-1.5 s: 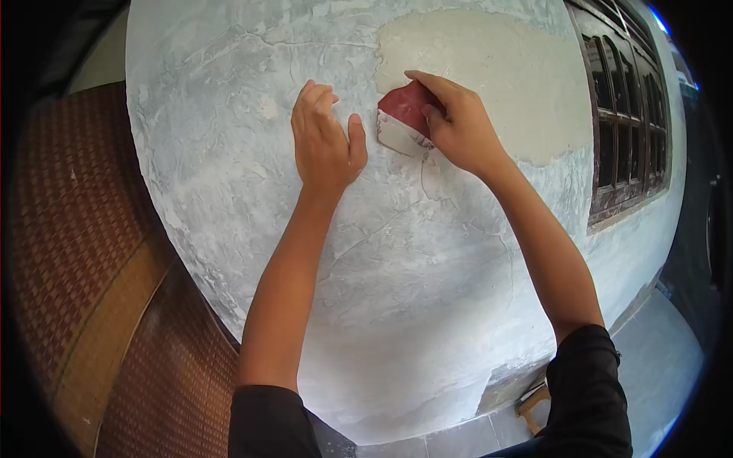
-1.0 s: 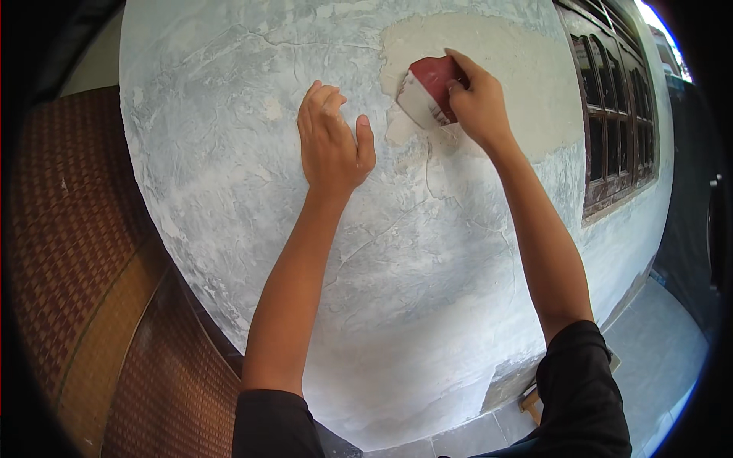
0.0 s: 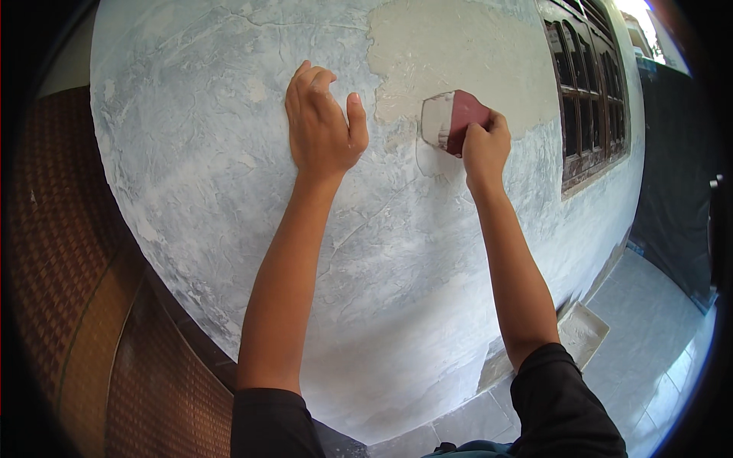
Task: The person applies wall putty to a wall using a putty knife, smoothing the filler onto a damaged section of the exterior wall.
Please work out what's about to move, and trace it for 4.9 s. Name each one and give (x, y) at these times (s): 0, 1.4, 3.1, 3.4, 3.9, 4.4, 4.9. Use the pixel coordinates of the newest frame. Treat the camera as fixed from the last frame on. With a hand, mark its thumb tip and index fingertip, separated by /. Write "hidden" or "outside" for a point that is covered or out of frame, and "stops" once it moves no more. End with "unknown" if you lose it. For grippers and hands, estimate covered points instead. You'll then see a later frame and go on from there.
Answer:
red plastic putty knife: (451, 121) (451, 124) (433, 100) (441, 72) (439, 80) (444, 78) (508, 166)
left hand: (353, 95)/(332, 72) (352, 96)/(331, 76) (352, 101)/(334, 79) (356, 100)/(340, 77) (354, 100)/(336, 77) (355, 103)/(337, 79) (450, 175)/(449, 156)
right hand: (473, 122)/(478, 109) (475, 132)/(479, 122) (471, 101)/(469, 86) (464, 62)/(460, 46) (464, 71)/(458, 56) (472, 69)/(469, 53) (527, 169)/(530, 159)

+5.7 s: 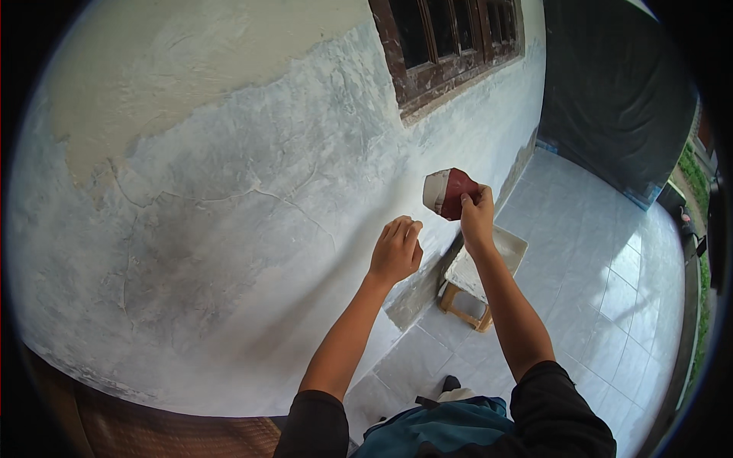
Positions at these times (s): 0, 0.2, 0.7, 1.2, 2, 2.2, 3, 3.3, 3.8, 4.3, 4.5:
red plastic putty knife: (448, 192) (459, 205) (469, 255) (505, 276) (509, 256) (506, 257) (506, 260) (505, 263) (496, 275) (498, 283) (499, 283)
left hand: (415, 243)/(419, 228) (425, 251)/(431, 236) (435, 288)/(436, 270) (457, 293)/(457, 276) (478, 297)/(477, 285) (481, 297)/(482, 286) (478, 304)/(479, 293) (476, 306)/(476, 296) (471, 311)/(471, 300) unknown
right hand: (464, 194)/(467, 186) (472, 208)/(476, 201) (477, 257)/(481, 251) (510, 279)/(513, 273) (514, 256)/(512, 253) (511, 258)/(509, 257) (510, 257)/(510, 258) (509, 260)/(507, 258) (498, 272)/(495, 272) (500, 278)/(494, 281) (502, 278)/(492, 282)

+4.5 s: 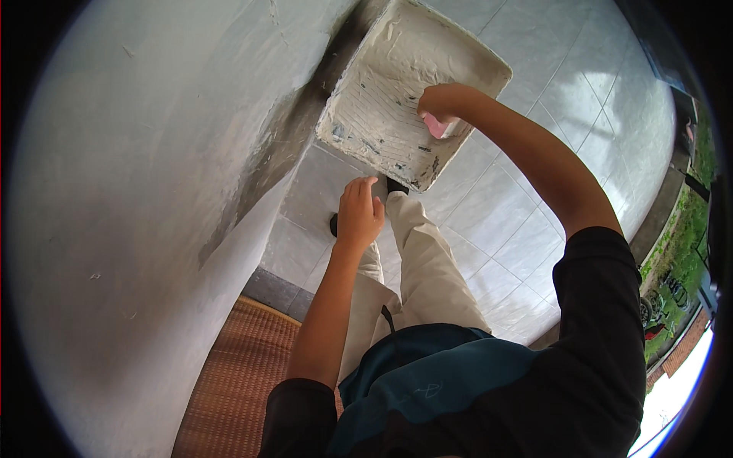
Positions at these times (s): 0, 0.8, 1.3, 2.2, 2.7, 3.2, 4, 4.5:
red plastic putty knife: (438, 125) (423, 138) (367, 132) (127, 335) hidden hidden hidden hidden
left hand: (375, 198)/(374, 178) (364, 202)/(362, 180) (292, 215)/(278, 192) (172, 360)/(149, 362) (134, 442)/(124, 451) unknown
right hand: (444, 118)/(425, 117) (425, 125)/(407, 122) (370, 121)/(360, 111) (144, 353)/(112, 319) unknown

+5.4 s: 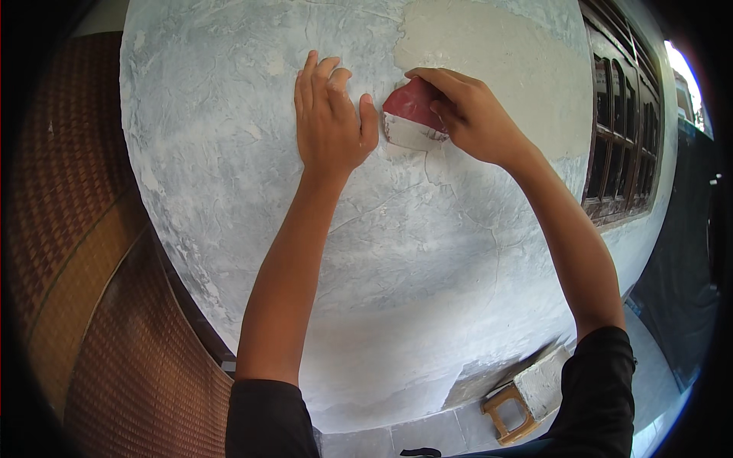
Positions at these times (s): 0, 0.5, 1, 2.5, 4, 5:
red plastic putty knife: (413, 116) (444, 90) (451, 90) (450, 99) (525, 91) (559, 291)
left hand: (362, 95)/(350, 71) (362, 96)/(350, 72) (360, 95)/(349, 72) (361, 98)/(350, 75) (361, 99)/(351, 78) (518, 316)/(526, 311)
right hand: (442, 99)/(416, 71) (464, 89)/(449, 58) (470, 89)/(462, 58) (490, 95)/(493, 70) (549, 94)/(548, 76) (570, 289)/(570, 280)

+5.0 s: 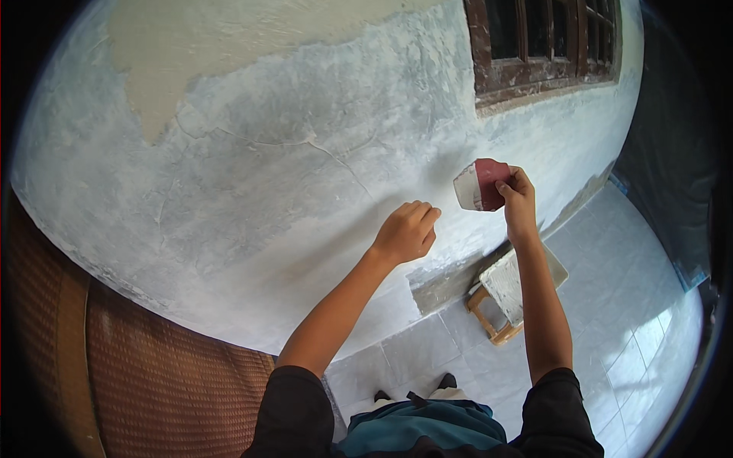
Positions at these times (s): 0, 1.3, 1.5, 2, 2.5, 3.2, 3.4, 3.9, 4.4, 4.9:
red plastic putty knife: (481, 184) (560, 287) (558, 283) (546, 282) (544, 282) (537, 287) (536, 290) (515, 298) (507, 274) (477, 252)
left hand: (426, 225)/(434, 217) (491, 301)/(495, 292) (497, 303)/(501, 292) (502, 307)/(506, 298) (499, 311)/(502, 302) (492, 319)/(495, 311) (490, 320)/(493, 312) (478, 311)/(482, 300) (462, 290)/(467, 276) (430, 264)/(437, 248)
right hand: (498, 180)/(495, 169) (565, 288)/(567, 282) (562, 284)/(563, 278) (550, 284)/(549, 280) (548, 281)/(546, 282) (543, 288)/(541, 285) (541, 292)/(539, 288) (522, 297)/(519, 293) (515, 277)/(514, 271) (486, 259)/(486, 248)

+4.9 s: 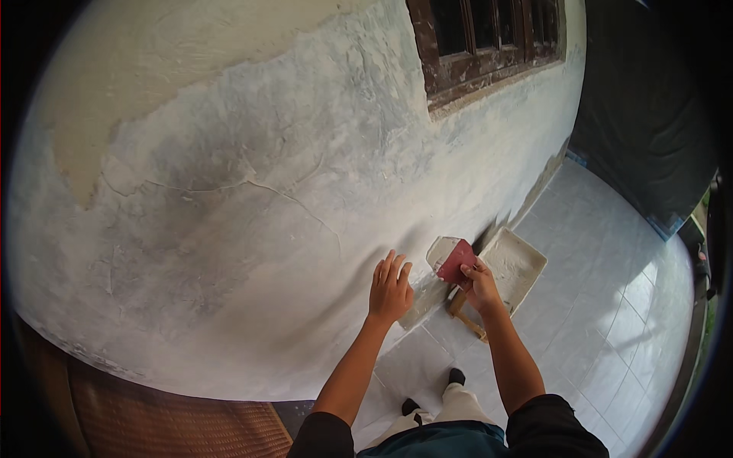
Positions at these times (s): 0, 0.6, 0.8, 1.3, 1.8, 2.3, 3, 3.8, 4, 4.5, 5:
red plastic putty knife: (451, 259) (362, 158) (294, 119) (71, 73) hidden hidden hidden hidden hidden hidden hidden
left hand: (404, 283)/(409, 265) (310, 234)/(305, 210) (236, 215)/(226, 190) (47, 174)/(30, 153) unknown
right hand: (463, 264)/(460, 252) (384, 165)/(374, 150) (320, 127)/(310, 111) (85, 76)/(87, 49) unknown

